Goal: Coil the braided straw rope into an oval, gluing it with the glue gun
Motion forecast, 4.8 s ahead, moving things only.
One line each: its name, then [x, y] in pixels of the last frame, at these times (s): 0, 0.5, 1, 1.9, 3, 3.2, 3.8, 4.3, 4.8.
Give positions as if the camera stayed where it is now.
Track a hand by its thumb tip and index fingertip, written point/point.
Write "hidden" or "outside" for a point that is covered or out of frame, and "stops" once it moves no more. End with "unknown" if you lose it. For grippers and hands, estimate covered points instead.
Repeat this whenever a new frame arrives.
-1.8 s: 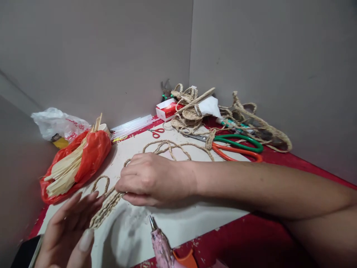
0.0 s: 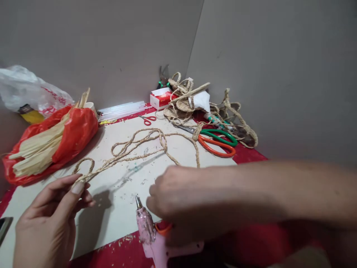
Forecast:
braided straw rope with coiled end: hidden [81, 183] [98, 190] [100, 194] [98, 192] [98, 192] [96, 191] stops
pink hot glue gun: [156, 240] [155, 224] [144, 172] [143, 186] [144, 190] stops
right hand: [163, 232]/[168, 214] [175, 240]/[174, 232] [133, 200]/[115, 176] [136, 210]/[147, 199] [137, 214]/[152, 198] [137, 213]/[152, 198] [137, 214]/[155, 200] [137, 213]/[156, 199] [137, 210]/[154, 197]

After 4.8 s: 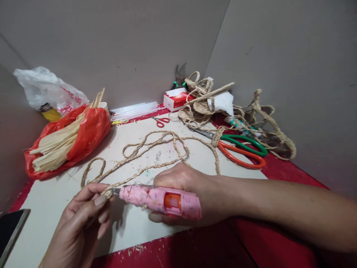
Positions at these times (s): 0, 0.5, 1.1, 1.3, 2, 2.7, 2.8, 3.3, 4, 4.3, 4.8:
braided straw rope with coiled end: [107, 193] [108, 193] [109, 195] [109, 199] [106, 204] [106, 205] [107, 205] [105, 207] [107, 206] [99, 203] [105, 195]
pink hot glue gun: [162, 201] [160, 199] [160, 195] [160, 194] [162, 195] [162, 199] [162, 199] [161, 195] [162, 201] [159, 221] [153, 236]
left hand: [108, 197]/[106, 191] [108, 195]/[108, 191] [110, 201]/[105, 186] [112, 200]/[108, 182] [110, 206]/[107, 183] [110, 204]/[106, 184] [111, 205]/[106, 184] [111, 203]/[105, 183] [113, 199]/[107, 183] [105, 198]/[99, 180] [106, 195]/[95, 194]
right hand: [152, 222]/[170, 209] [151, 220]/[171, 208] [150, 215]/[169, 204] [151, 216]/[170, 205] [152, 216]/[171, 206] [152, 218]/[171, 209] [152, 219]/[171, 209] [151, 215]/[166, 208] [152, 220]/[171, 211] [166, 224]/[173, 219] [153, 224]/[145, 201]

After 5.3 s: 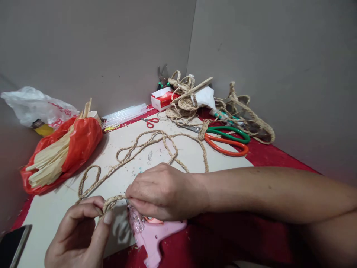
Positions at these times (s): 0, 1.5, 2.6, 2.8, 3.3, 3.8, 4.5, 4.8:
braided straw rope with coiled end: [110, 203] [137, 197] [127, 197] [128, 201] [129, 203] [127, 197] [128, 203] [123, 200]
left hand: [113, 206]/[100, 218] [118, 192]/[107, 184] [109, 193]/[109, 194] [114, 196]/[113, 199] [116, 195]/[117, 204] [105, 193]/[116, 191] [118, 193]/[118, 199] [114, 193]/[112, 197]
right hand: [131, 204]/[135, 202] [128, 206]/[125, 194] [133, 205]/[123, 200] [132, 210]/[123, 203] [133, 210]/[126, 206] [131, 208]/[121, 202] [134, 201]/[129, 198] [134, 209]/[128, 201]

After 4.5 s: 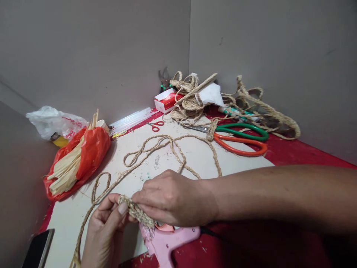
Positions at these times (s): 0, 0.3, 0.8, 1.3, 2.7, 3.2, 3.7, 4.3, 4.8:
braided straw rope with coiled end: [135, 211] [131, 207] [136, 201] hidden [112, 188] [122, 179] stops
pink hot glue gun: [163, 242] [163, 242] [163, 242] [156, 238] [233, 123] [219, 117] [190, 130] [199, 110] [188, 126]
long translucent glue stick: hidden hidden hidden hidden hidden hidden hidden [131, 127] [198, 261]
left hand: [126, 201]/[126, 206] [122, 200]/[121, 204] [122, 194]/[126, 186] unknown
right hand: [142, 208]/[137, 205] [142, 216]/[136, 208] [143, 214]/[123, 203] outside/[174, 238] [205, 170]/[200, 165] [209, 134]/[205, 138] [187, 143]/[189, 143] [192, 117]/[186, 114] [180, 146]/[179, 150]

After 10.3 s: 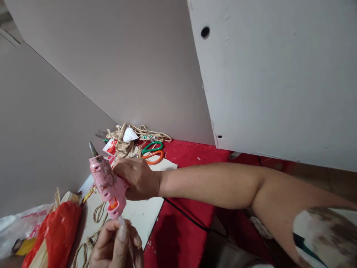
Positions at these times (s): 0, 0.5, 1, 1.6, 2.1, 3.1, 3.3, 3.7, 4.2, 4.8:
braided straw rope with coiled end: [92, 242] [92, 242] [92, 242] [92, 242] [92, 242] [97, 249] [100, 242] [85, 256] [103, 248] [106, 236]
pink hot glue gun: [109, 186] [110, 189] [108, 194] [107, 206] [110, 198] [117, 196] [122, 202] [123, 205] stops
long translucent glue stick: hidden hidden [133, 253] [141, 264] [150, 260] [155, 189] [147, 198] [144, 200] [170, 195] [170, 186]
right hand: [117, 186]/[113, 179] [115, 189]/[111, 182] [116, 195]/[113, 188] [115, 203]/[115, 195] [115, 200]/[120, 194] [107, 218]/[109, 213] [110, 223]/[110, 209] [113, 227]/[107, 215] [112, 232]/[105, 213] [118, 230]/[118, 230]

